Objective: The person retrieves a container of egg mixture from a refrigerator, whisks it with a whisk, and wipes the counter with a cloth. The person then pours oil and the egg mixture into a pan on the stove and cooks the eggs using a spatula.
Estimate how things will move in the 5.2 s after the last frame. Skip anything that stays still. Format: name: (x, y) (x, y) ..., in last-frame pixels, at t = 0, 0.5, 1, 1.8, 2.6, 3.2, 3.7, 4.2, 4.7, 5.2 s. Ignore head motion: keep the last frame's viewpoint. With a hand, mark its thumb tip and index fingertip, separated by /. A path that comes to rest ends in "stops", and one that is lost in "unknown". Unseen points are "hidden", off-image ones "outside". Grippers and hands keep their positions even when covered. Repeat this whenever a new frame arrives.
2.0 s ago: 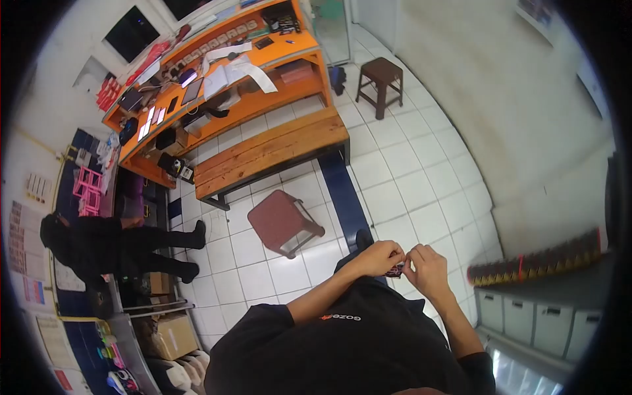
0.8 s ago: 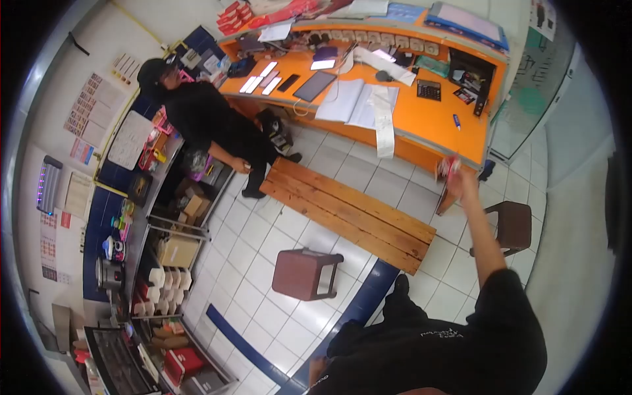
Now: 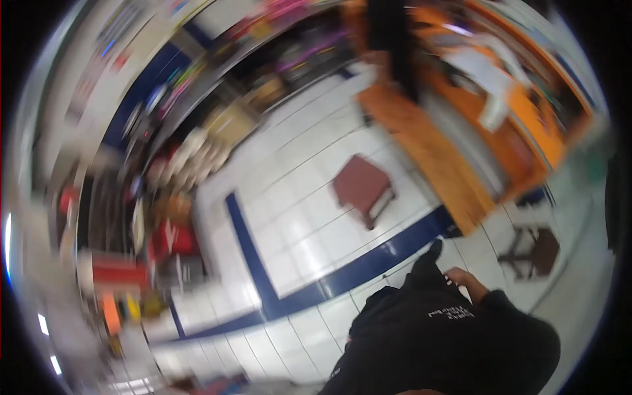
glass refrigerator door: hidden hidden hidden hidden (133, 385) (133, 385) (133, 385) (130, 388) (113, 368) (112, 366)
left hand: (336, 326)/(336, 324) (183, 355)/(179, 349) (112, 368)/(108, 365) (135, 371)/(134, 369) (155, 373)/(162, 374) (153, 374)/(155, 374) (141, 372)/(143, 372) (119, 379)/(121, 381) (108, 384)/(109, 387) (108, 389)/(109, 390)
right hand: (442, 275)/(441, 279) (355, 280)/(357, 279) (199, 294)/(201, 293) (183, 313)/(183, 310) (147, 340)/(149, 338) (131, 355)/(132, 354) (118, 385)/(118, 385) (115, 378)/(115, 378) (111, 364)/(109, 362) (109, 361)/(109, 359)

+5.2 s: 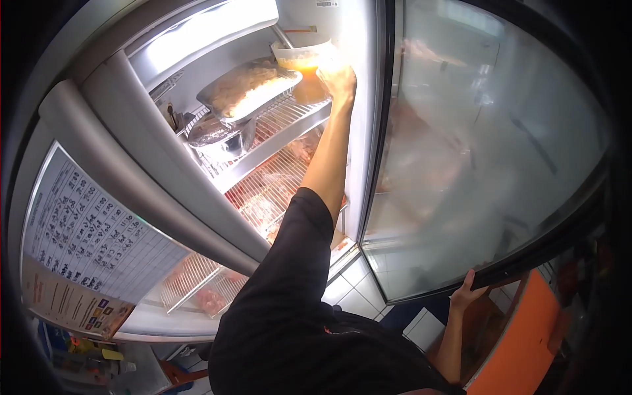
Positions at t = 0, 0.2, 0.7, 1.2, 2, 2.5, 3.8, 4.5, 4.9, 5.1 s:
glass refrigerator door: (479, 158) (482, 164) (480, 166) (468, 178) (318, 238) (337, 207) hidden hidden hidden hidden
clear plastic jug of egg mixture: (304, 69) (307, 69) (325, 57) (374, 165) (248, 386) (387, 323) outside hidden hidden hidden
metal whisk: (282, 38) (283, 35) (310, 14) (381, 115) (237, 368) (425, 292) hidden hidden hidden hidden
left hand: (339, 56)/(336, 55) (340, 48)/(342, 54) (359, 32)/(366, 54) (377, 174)/(384, 192) outside (360, 360)/(351, 352) (544, 385)/(536, 381) unknown
right hand: (473, 271)/(484, 265) (470, 275)/(482, 268) (468, 275)/(482, 269) (456, 280)/(480, 273) (299, 308)/(305, 284) (423, 306)/(414, 296) unknown

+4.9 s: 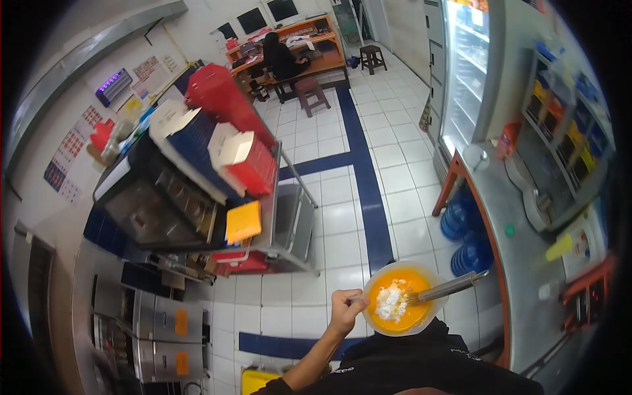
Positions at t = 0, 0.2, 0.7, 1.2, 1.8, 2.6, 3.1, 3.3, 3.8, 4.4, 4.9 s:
clear plastic jug of egg mixture: (401, 299) (388, 189) (358, 73) (360, 42) (351, 30) (334, 30) (320, 32) (315, 31) stops
metal whisk: (442, 289) (420, 177) (372, 67) (370, 38) (357, 27) (337, 28) (324, 32) (319, 29) stops
left hand: (366, 300)/(361, 311) (359, 189)/(358, 201) (345, 74)/(345, 79) (351, 43)/(351, 45) (345, 31)/(344, 33) (331, 30)/(331, 32) (317, 29)/(318, 32) (311, 27)/(314, 30) stops
right hand: (457, 351)/(458, 353) (455, 277)/(456, 281) (412, 113)/(414, 119) (406, 89)/(407, 92) (391, 61)/(391, 63) (344, 35)/(345, 36) (311, 37)/(311, 37) (302, 41)/(301, 40) (306, 42)/(305, 41) stops

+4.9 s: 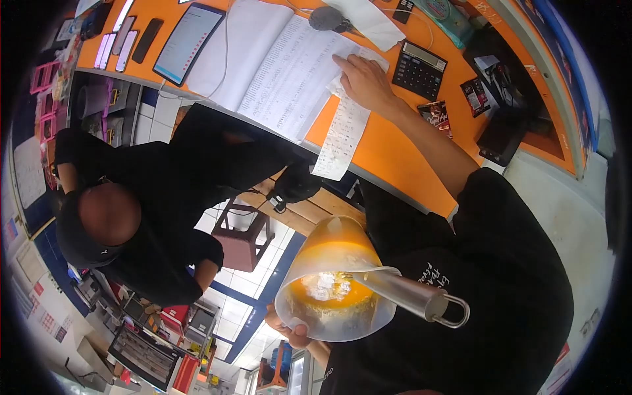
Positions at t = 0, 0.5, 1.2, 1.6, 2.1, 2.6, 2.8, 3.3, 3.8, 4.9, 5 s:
clear plastic jug of egg mixture: (335, 285) (340, 286) (347, 285) (345, 279) (349, 275) (350, 274) (352, 273) (360, 273) stops
metal whisk: (403, 292) (407, 303) (412, 299) (408, 278) (412, 266) (413, 261) (416, 260) (422, 257) stops
left hand: (290, 330)/(297, 318) (303, 327)/(308, 317) (315, 325)/(318, 314) (316, 321)/(320, 311) (319, 320)/(322, 310) (321, 320)/(325, 310) (321, 319)/(326, 309) (327, 319)/(333, 310) stops
right hand: (346, 74)/(340, 58) (348, 77)/(338, 58) (350, 82)/(342, 62) (349, 82)/(342, 63) (349, 85)/(343, 62) (347, 84)/(344, 61) (348, 83)/(344, 60) (348, 83)/(343, 61) (347, 83)/(342, 61) (350, 90)/(343, 71) (352, 100)/(345, 83)

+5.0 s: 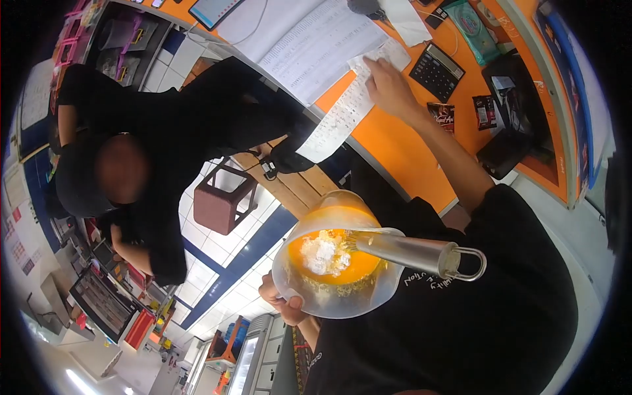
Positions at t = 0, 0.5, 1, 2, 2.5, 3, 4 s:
metal whisk: (411, 253) (397, 248) (392, 247) (389, 242) (392, 242) (389, 236) (392, 235)
left hand: (290, 300)/(300, 289) (288, 301)/(298, 291) (289, 304)/(299, 289) (285, 298)/(295, 288) (286, 297)/(296, 285) (275, 297)/(294, 283) (270, 298)/(295, 282)
right hand: (371, 78)/(368, 59) (367, 103)/(372, 77) (363, 95)/(371, 69) (345, 180)/(351, 175) (351, 191)/(351, 187) stops

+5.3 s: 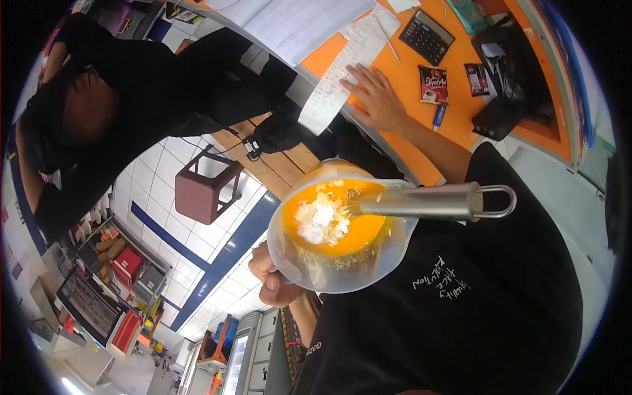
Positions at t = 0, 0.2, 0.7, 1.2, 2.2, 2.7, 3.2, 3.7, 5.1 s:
clear plastic jug of egg mixture: (338, 228) (337, 246) (354, 280) (355, 284) (365, 293) (368, 293) (369, 293) (368, 286) (352, 232)
metal whisk: (423, 202) (412, 216) (413, 264) (411, 271) (424, 281) (424, 280) (424, 282) (421, 276) (395, 228)
left hand: (268, 281)/(297, 263) (276, 293)/(301, 275) (302, 313)/(319, 299) (307, 321)/(322, 307) (320, 329)/(334, 313) (323, 328)/(336, 313) (325, 327)/(337, 311) (323, 318)/(335, 303) (314, 256)/(320, 249)
right hand: (355, 106)/(345, 82) (354, 104)/(344, 82) (353, 103)/(342, 82) (352, 103)/(343, 81) (353, 103)/(347, 81) (354, 106)/(347, 83) (355, 108)/(348, 85) (356, 110)/(350, 87) (351, 106)/(335, 93)

